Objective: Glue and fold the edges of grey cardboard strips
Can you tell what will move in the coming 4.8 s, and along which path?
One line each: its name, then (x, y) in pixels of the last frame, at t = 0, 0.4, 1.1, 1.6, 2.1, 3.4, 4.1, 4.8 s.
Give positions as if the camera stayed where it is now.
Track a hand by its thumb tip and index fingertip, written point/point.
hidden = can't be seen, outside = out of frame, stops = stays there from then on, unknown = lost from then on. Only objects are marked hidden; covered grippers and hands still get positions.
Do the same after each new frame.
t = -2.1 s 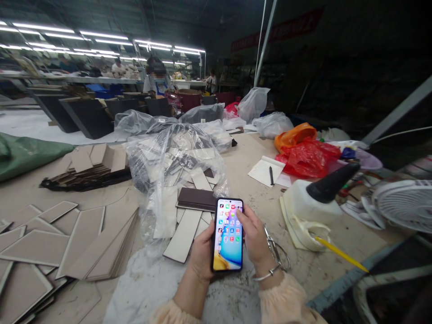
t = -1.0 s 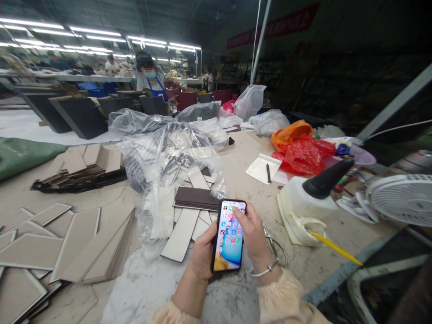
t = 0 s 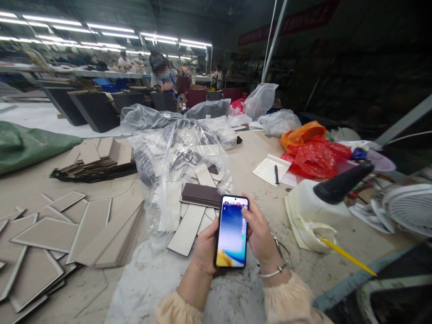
black smartphone: (232, 231) (228, 229) (224, 227) (225, 228) (228, 226) (232, 228) stops
left hand: (222, 217)/(239, 217) (214, 214)/(235, 215) (211, 212)/(236, 214) (212, 212)/(238, 216) (212, 212)/(232, 215) (223, 213)/(243, 216) (217, 212)/(241, 215) (217, 215)/(238, 214)
right hand: (243, 208)/(242, 195) (240, 209)/(232, 202) (230, 230)/(227, 208) (230, 230)/(226, 206) (234, 224)/(226, 204) (232, 222)/(227, 205) stops

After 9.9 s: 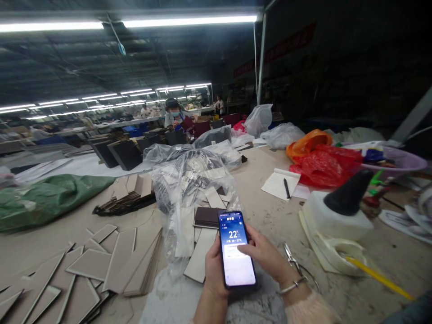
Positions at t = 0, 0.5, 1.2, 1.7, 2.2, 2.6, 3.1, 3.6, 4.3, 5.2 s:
left hand: (223, 235)/(245, 236) (224, 235)/(244, 234) (221, 235)/(243, 234) (222, 235)/(241, 234) (222, 236)/(238, 231) (224, 235)/(241, 234) (224, 234)/(241, 231) stops
right hand: (239, 247)/(233, 227) (240, 246)/(234, 228) (240, 258)/(235, 227) (238, 246)/(234, 228) (239, 234)/(233, 227) (241, 228)/(232, 224) (243, 227)/(232, 226) (244, 225)/(232, 227) (246, 223)/(236, 221) (250, 224)/(249, 219)

